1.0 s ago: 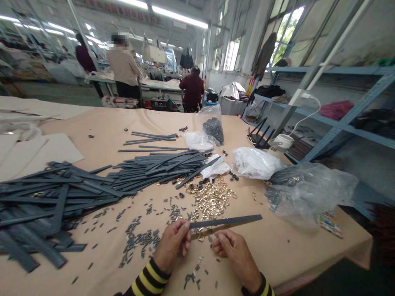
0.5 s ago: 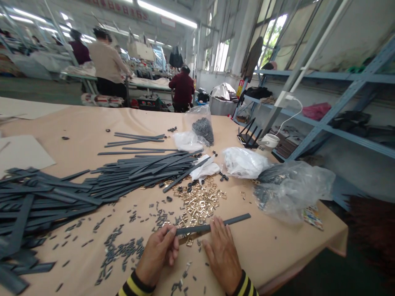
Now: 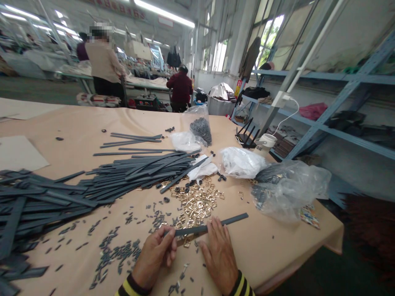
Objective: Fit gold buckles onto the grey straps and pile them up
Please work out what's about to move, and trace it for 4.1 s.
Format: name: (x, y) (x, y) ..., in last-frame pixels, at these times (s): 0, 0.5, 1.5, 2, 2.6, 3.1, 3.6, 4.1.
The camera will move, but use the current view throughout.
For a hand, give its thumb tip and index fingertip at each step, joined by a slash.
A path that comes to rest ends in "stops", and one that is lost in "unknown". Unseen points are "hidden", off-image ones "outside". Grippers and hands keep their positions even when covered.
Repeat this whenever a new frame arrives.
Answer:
grey strap with gold buckle: (207, 227) (210, 228) (214, 239) (213, 230) (213, 229) (217, 248) (211, 256) (179, 245)
left hand: (178, 229)/(175, 237) (179, 233)/(178, 235) (178, 231)/(176, 245) (176, 231)/(176, 236) (177, 231)/(177, 236) (173, 228)/(172, 240) (171, 233)/(170, 237) (176, 243)/(181, 240)
right hand: (204, 243)/(206, 222) (185, 236)/(179, 235) (188, 235)/(183, 240) (185, 233)/(181, 236) (186, 233)/(182, 236) (185, 238)/(183, 243) (174, 246)/(174, 249) (178, 240)/(178, 246)

